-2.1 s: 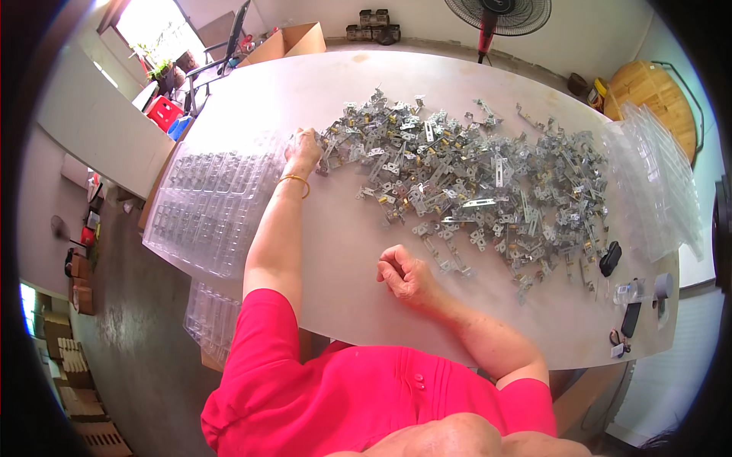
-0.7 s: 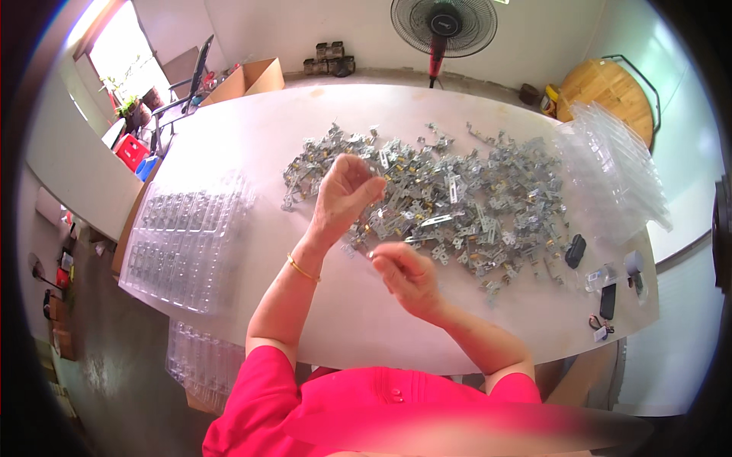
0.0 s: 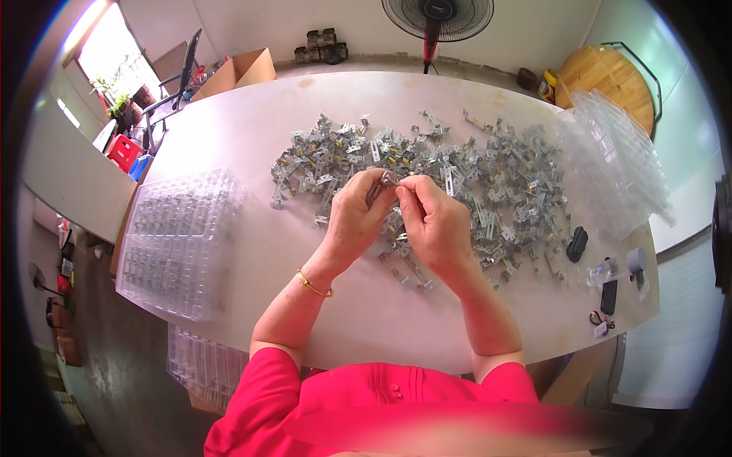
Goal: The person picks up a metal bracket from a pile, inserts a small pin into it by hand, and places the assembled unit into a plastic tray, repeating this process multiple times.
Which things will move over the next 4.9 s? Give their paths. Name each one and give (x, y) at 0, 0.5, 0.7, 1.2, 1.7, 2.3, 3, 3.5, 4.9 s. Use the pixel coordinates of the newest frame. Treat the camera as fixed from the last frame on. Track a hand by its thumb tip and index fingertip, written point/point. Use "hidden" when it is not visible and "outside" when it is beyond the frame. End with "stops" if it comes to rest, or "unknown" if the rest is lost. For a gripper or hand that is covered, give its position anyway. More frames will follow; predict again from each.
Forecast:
small metal pin: (393, 184) (391, 192) (391, 191) (406, 183) (398, 185) (401, 192) (423, 175) (401, 192) (390, 188)
silver metal bracket: (381, 184) (385, 188) (389, 186) (398, 200) (380, 182) (390, 189) (405, 207) (402, 201) (376, 198)
left hand: (392, 191)/(387, 178) (386, 194)/(383, 175) (390, 200)/(383, 177) (402, 209)/(395, 196) (382, 184)/(378, 181) (391, 199)/(381, 184) (409, 219)/(401, 201) (397, 198)/(401, 199) (371, 181)/(386, 189)
right hand: (401, 192)/(405, 188) (396, 195)/(404, 185) (399, 194)/(404, 182) (412, 183)/(414, 177) (407, 189)/(409, 194) (413, 188)/(405, 190) (423, 177)/(426, 184) (407, 199)/(409, 196) (399, 196)/(405, 193)

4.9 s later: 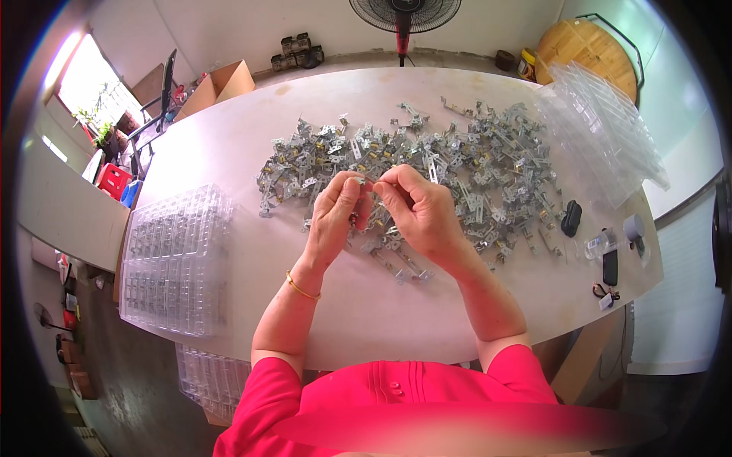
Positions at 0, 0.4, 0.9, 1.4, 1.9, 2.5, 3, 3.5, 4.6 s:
small metal pin: (371, 183) (369, 191) (378, 191) (374, 177) (375, 188) (381, 191) (389, 185) (399, 158) (387, 188)
silver metal bracket: (359, 194) (360, 192) (376, 201) (352, 192) (362, 195) (385, 206) (387, 199) (383, 190) (384, 183)
left hand: (352, 178)/(368, 184) (354, 179)/(365, 190) (377, 197)/(379, 201) (340, 174)/(360, 190) (357, 186)/(369, 196) (389, 216)/(388, 210) (386, 208)/(382, 195) (379, 203)/(389, 186) (382, 211)/(380, 182)
right hand: (380, 190)/(386, 186) (380, 193)/(383, 174) (385, 185)/(385, 180) (382, 185)/(387, 184) (387, 188)/(390, 187) (389, 189)/(390, 188) (394, 181)/(397, 184) (411, 165)/(414, 163) (397, 190)/(401, 189)

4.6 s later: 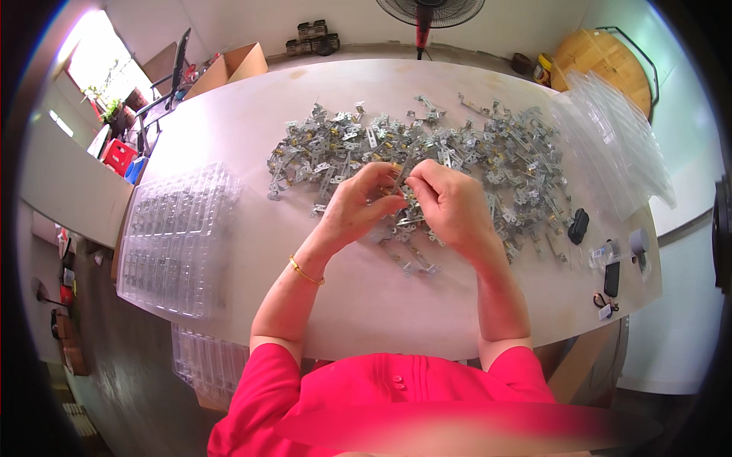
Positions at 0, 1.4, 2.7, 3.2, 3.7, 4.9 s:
small metal pin: (405, 181) (434, 153) (315, 310) (315, 311) (313, 311) (307, 318)
silver metal bracket: (401, 175) (397, 187) (179, 263) (182, 262) (183, 262) hidden
left hand: (396, 203)/(396, 174) (392, 207)/(381, 192) (177, 271)/(172, 271) (185, 269)/(178, 273) (185, 273)/(178, 275) (324, 217)/(317, 221)
right hand: (415, 183)/(419, 183) (438, 164)/(439, 159) (324, 309)/(324, 306) (324, 310)/(325, 305) (324, 310)/(324, 306) (318, 319)/(323, 312)

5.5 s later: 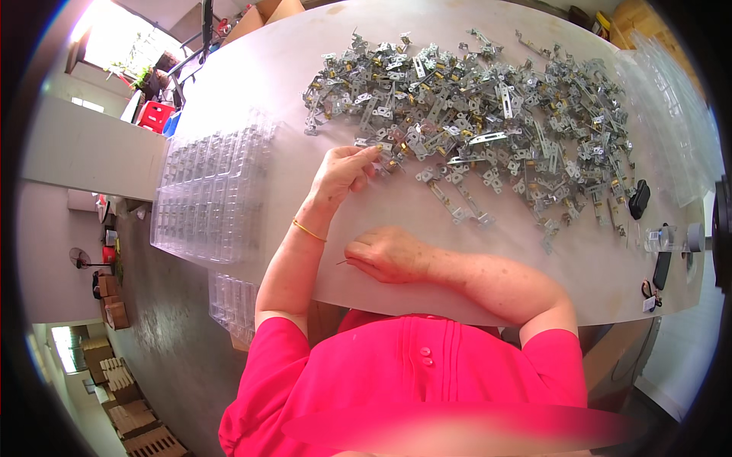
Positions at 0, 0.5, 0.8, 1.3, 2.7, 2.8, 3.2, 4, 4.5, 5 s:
small metal pin: (342, 262) (341, 264) (339, 229) (446, 98) (440, 108) (441, 110) (448, 94) (443, 101) (446, 110) (439, 107)
silver metal bracket: (384, 167) (382, 170) (388, 156) (423, 103) (425, 122) (427, 123) (401, 121) (413, 124) (420, 130) (414, 127)
left hand: (374, 146)/(376, 160) (367, 147)/(368, 159) (377, 139)/(380, 146) (416, 109)/(423, 116) (423, 121)/(419, 126) (425, 122)/(420, 124) (397, 100)/(403, 113) (412, 114)/(412, 120) (420, 125)/(418, 131) (415, 112)/(416, 126)
right hand: (354, 262)/(359, 258) (355, 263)/(361, 258) (358, 231)/(357, 225) (456, 104)/(461, 107) (448, 110)/(450, 112) (452, 109)/(454, 109) (455, 103)/(460, 104) (455, 109)/(456, 109) (454, 108)/(445, 117) (451, 110)/(454, 107)

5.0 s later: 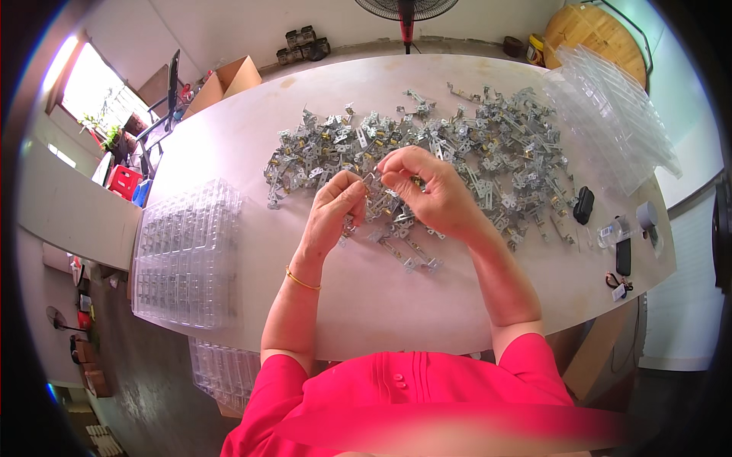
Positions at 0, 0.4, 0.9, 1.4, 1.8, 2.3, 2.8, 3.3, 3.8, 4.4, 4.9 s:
small metal pin: (377, 175) (374, 178) (379, 169) (365, 179) (368, 177) (373, 188) (374, 176) (371, 181) (384, 181) (381, 182) (393, 162)
silver metal bracket: (360, 194) (356, 194) (350, 172) (355, 195) (355, 190) (370, 197) (347, 198) (351, 194) (375, 192) (372, 192) (383, 193)
left hand: (360, 181)/(362, 192) (342, 170)/(368, 185) (338, 174)/(357, 152) (351, 177)/(364, 194) (357, 179)/(360, 198) (379, 193)/(370, 209) (345, 177)/(350, 199) (352, 181)/(354, 202) (374, 198)/(366, 210) (381, 197)/(370, 199) (375, 199)/(391, 192)
right hand: (388, 176)/(390, 173) (384, 181)/(386, 177) (387, 165)/(384, 173) (377, 183)/(379, 183) (380, 182)/(384, 176) (381, 181)/(383, 178) (385, 179)/(388, 179) (384, 182)/(389, 181) (391, 180)/(385, 184) (388, 179)/(389, 182) (402, 159)/(404, 158)

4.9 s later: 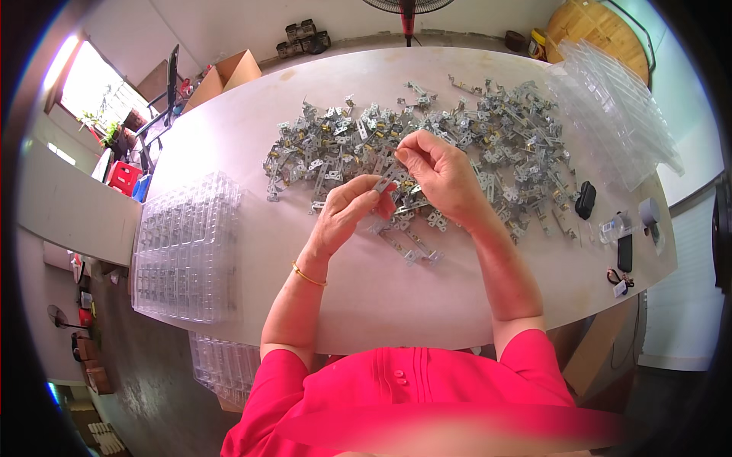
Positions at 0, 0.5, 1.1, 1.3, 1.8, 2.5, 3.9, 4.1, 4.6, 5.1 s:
small metal pin: (393, 154) (387, 162) (385, 174) (386, 175) (401, 157) (359, 192) (321, 307) stops
silver metal bracket: (383, 185) (376, 165) (380, 177) (380, 176) (400, 181) (341, 216) (192, 202) (196, 198) (201, 199) hidden
left hand: (375, 191)/(392, 184) (375, 182)/(376, 167) (383, 188)/(376, 169) (383, 185)/(376, 167) (391, 192)/(404, 187) (342, 233)/(331, 225) (195, 205)/(190, 208) (197, 207)/(194, 208) (201, 208)/(194, 209) (214, 203)/(205, 204)
right hand: (403, 151)/(405, 150) (397, 165)/(403, 167) (394, 171)/(401, 174) (394, 172)/(401, 174) (412, 150)/(410, 151) (369, 195)/(366, 194) (331, 306)/(331, 301) stops

